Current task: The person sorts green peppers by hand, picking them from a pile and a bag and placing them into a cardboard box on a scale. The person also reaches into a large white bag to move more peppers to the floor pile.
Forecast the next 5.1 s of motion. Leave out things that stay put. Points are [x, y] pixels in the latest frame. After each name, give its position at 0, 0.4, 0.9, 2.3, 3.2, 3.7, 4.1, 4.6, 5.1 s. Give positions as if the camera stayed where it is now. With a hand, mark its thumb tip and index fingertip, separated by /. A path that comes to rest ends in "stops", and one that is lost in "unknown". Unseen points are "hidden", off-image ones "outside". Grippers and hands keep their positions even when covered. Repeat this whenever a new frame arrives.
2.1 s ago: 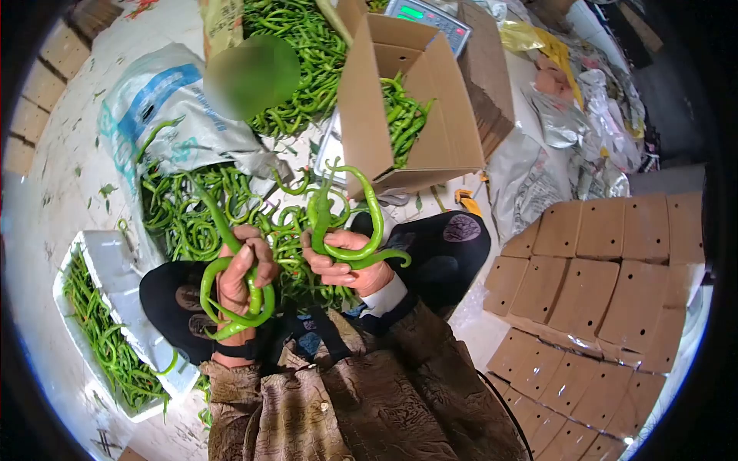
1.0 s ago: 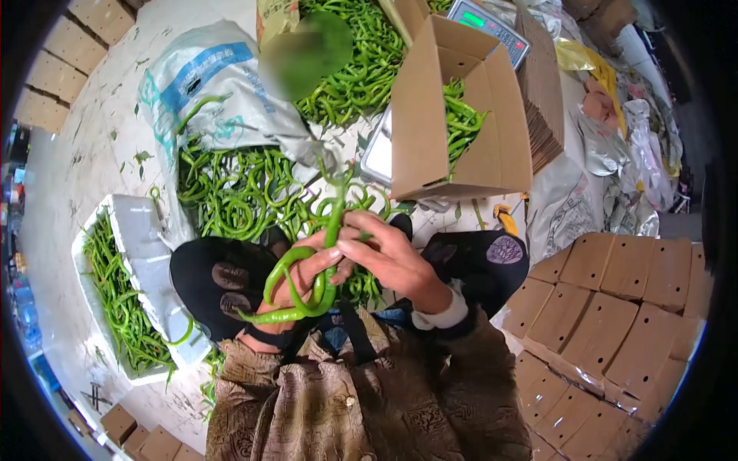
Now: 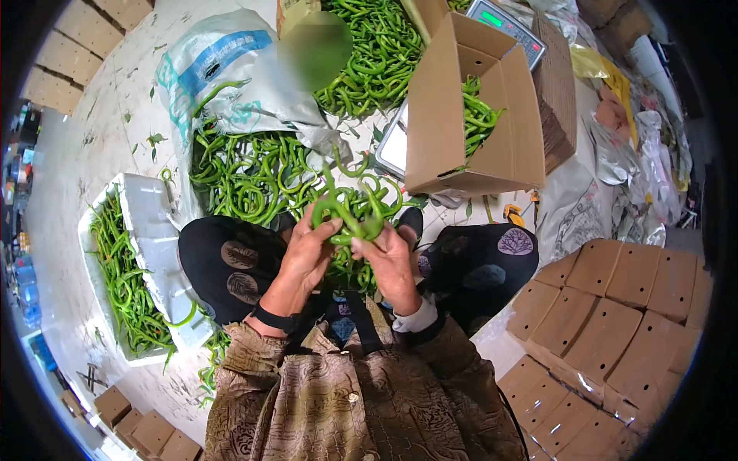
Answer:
small bunch of curled green peppers: [348, 214] [364, 212] [530, 127] hidden hidden hidden hidden hidden hidden
handful of long green peppers: hidden hidden hidden hidden [239, 180] [205, 194] [225, 218] [229, 227] [197, 215]
left hand: [336, 220]/[333, 198] [353, 231]/[351, 206] [211, 216]/[221, 184] [256, 215]/[254, 204] [252, 196]/[253, 192] [210, 215]/[207, 204] [237, 246]/[227, 225] [257, 221]/[243, 227] [213, 222]/[208, 219]
right hand: [362, 235]/[357, 223] [380, 233]/[375, 219] [546, 148]/[536, 140] [336, 227]/[336, 231] [334, 223]/[332, 228] [339, 227]/[338, 230] [340, 229]/[338, 231] [337, 229]/[336, 232] [332, 224]/[329, 226]

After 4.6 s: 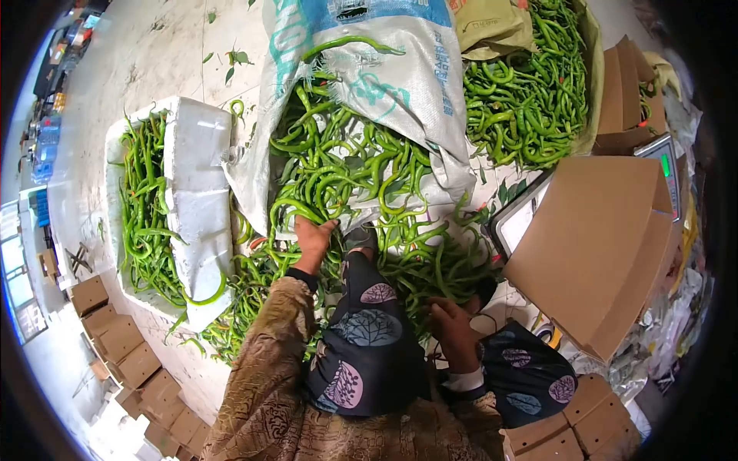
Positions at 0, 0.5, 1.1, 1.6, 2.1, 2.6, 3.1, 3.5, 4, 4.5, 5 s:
handful of long green peppers: [296, 211] [272, 222] outside [463, 410] [469, 430] [462, 406] [446, 423] [434, 416] [497, 400] [482, 401] [500, 391]
curved green pepper: hidden hidden [507, 422] [536, 411] hidden hidden hidden hidden hidden hidden hidden
long thin green pepper: hidden hidden hidden [482, 381] [492, 403] [539, 407] hidden hidden hidden hidden hidden
left hand: [333, 220]/[312, 216] [294, 242]/[285, 229] outside/[400, 421] [466, 438]/[472, 400] [461, 454]/[483, 415] [447, 434]/[462, 417] [439, 431]/[457, 417] [433, 435]/[460, 420] [433, 418]/[446, 410] [445, 411]/[467, 399] [444, 435]/[450, 414]
right hand: [435, 306]/[428, 301] [438, 311]/[430, 304] [500, 402]/[491, 381] [559, 399]/[544, 398] [488, 434]/[502, 426] [510, 420]/[519, 404] [526, 398]/[541, 390] [430, 422]/[442, 419] [515, 407]/[507, 402] [468, 439]/[486, 408] [504, 398]/[501, 380]

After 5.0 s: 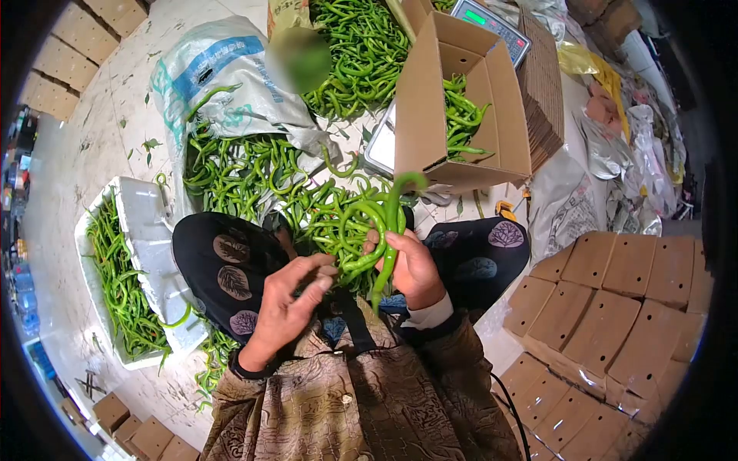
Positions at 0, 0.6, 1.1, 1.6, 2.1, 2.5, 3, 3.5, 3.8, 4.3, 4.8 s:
handful of long green peppers: [381, 230] [377, 240] [373, 239] [363, 239] [365, 205] [339, 213] [352, 247] [369, 230] [375, 219] [514, 80] hidden
left hand: [329, 281]/[328, 261] [331, 232]/[338, 226] [316, 231]/[332, 226] [331, 263]/[348, 244] [339, 269]/[332, 239] [326, 219]/[330, 204] [331, 253]/[363, 235] [362, 216]/[361, 195] [363, 202]/[367, 187] [535, 54]/[521, 53] [226, 113]/[233, 110]
right hand: [389, 234]/[373, 220] [392, 240]/[365, 234] [379, 250]/[359, 229] [359, 245]/[346, 221] [360, 220]/[375, 201] [350, 270]/[343, 233] [435, 193]/[383, 189] [469, 198]/[409, 191] [461, 198]/[406, 188] [490, 204]/[452, 190] [395, 199]/[374, 201]

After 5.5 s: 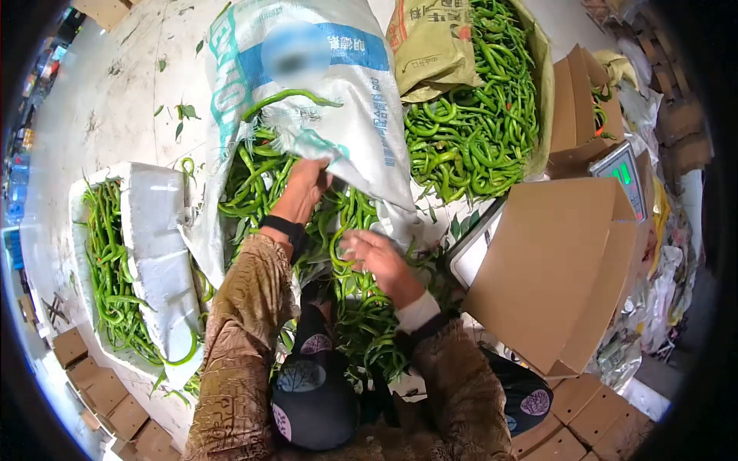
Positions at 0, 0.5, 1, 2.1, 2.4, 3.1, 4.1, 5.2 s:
large white woven bag with blue print: [309, 98] [331, 105] [335, 128] [322, 134] [322, 134] [324, 123] [355, 128] [355, 128]
large tangled bunch of green peppers: hidden hidden hidden [295, 202] [279, 194] [252, 210] outside outside
long hook-shaped green pepper: hidden hidden hidden hidden hidden hidden [468, 437] [532, 413]
left hand: [328, 148]/[331, 150] [335, 185]/[329, 159] [313, 215]/[311, 186] [296, 235]/[279, 219] [298, 217]/[281, 198] [217, 226]/[214, 207] unknown
right hand: [353, 239]/[345, 235] [406, 165]/[409, 153] [381, 189]/[391, 168] [303, 227]/[304, 213] [296, 243]/[293, 223] [388, 174]/[388, 169] [399, 355]/[378, 325] [485, 453]/[468, 436]

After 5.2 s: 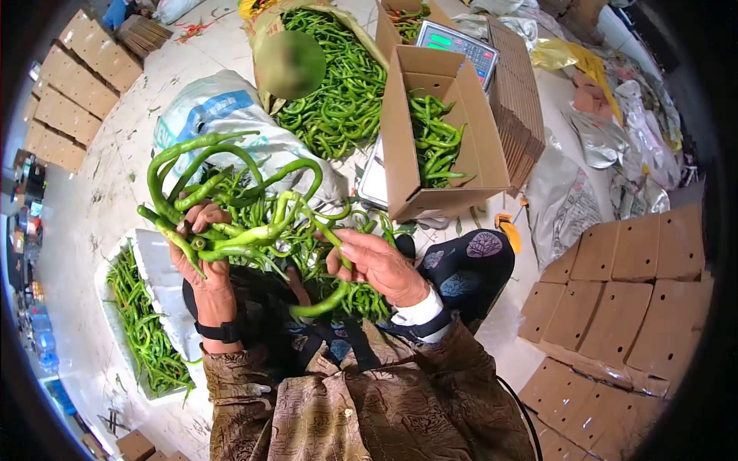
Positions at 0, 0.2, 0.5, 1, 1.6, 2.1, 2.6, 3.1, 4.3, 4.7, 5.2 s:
large tangled bunch of green peppers: [213, 202] [215, 202] [217, 206] [221, 213] [228, 224] [237, 231] [273, 218] [226, 242] [221, 230] [232, 234] [228, 243]
long curved green pepper: [344, 282] [369, 287] [371, 277] [406, 241] [466, 169] [443, 143] hidden hidden hidden hidden hidden
long hook-shaped green pepper: [309, 165] [307, 173] [306, 168] [311, 171] [308, 195] hidden hidden hidden [309, 180] [340, 184] [330, 193]
left hand: [177, 232]/[180, 197] [179, 231]/[184, 199] [185, 232]/[190, 200] [192, 236]/[192, 202] [191, 239]/[198, 206] [211, 242]/[220, 210] [264, 238]/[274, 218] [195, 249]/[204, 218] [195, 242]/[199, 218] [202, 246]/[208, 222] [200, 250]/[209, 224]
right hand: [347, 245]/[323, 236] [364, 241]/[340, 232] [378, 228]/[355, 216] [428, 200]/[405, 184] [486, 155]/[475, 133] [496, 119]/[491, 113] [271, 250]/[280, 239] [355, 217]/[356, 221] [315, 187]/[305, 195] [331, 192]/[324, 194] [336, 191]/[328, 202]

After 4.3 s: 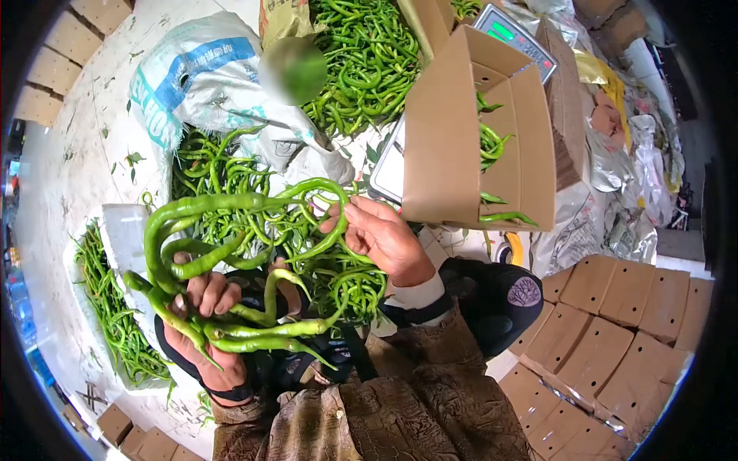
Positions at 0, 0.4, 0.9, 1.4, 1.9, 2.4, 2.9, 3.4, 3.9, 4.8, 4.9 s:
large tangled bunch of green peppers: [213, 277] [230, 283] [227, 300] [219, 305] [218, 303] [247, 300] [267, 300] [289, 349] [300, 320] [316, 311] [304, 301]
long hook-shaped green pepper: [339, 194] [397, 225] [398, 255] [430, 270] [470, 272] [483, 322] [520, 247] hidden hidden hidden hidden
thick curled green pepper: hidden hidden hidden hidden hidden hidden hidden [307, 333] [353, 280] [391, 291] [459, 279]
left hand: [177, 301]/[177, 255] [188, 305]/[192, 263] [188, 315]/[195, 269] [179, 325]/[182, 281] [170, 328]/[174, 279] [193, 326]/[201, 274] [212, 327]/[219, 275] [235, 363]/[261, 315] [260, 323]/[277, 290] [297, 298]/[320, 267] [275, 290]/[299, 261]
right hand: [347, 207]/[330, 214] [385, 237]/[369, 232] [406, 253]/[392, 268] [442, 297]/[412, 307] [449, 302]/[425, 283] [480, 306]/[477, 301] [544, 252]/[554, 216] [352, 338]/[344, 305] [360, 302]/[353, 275] [412, 292]/[388, 266] [461, 280]/[442, 256]

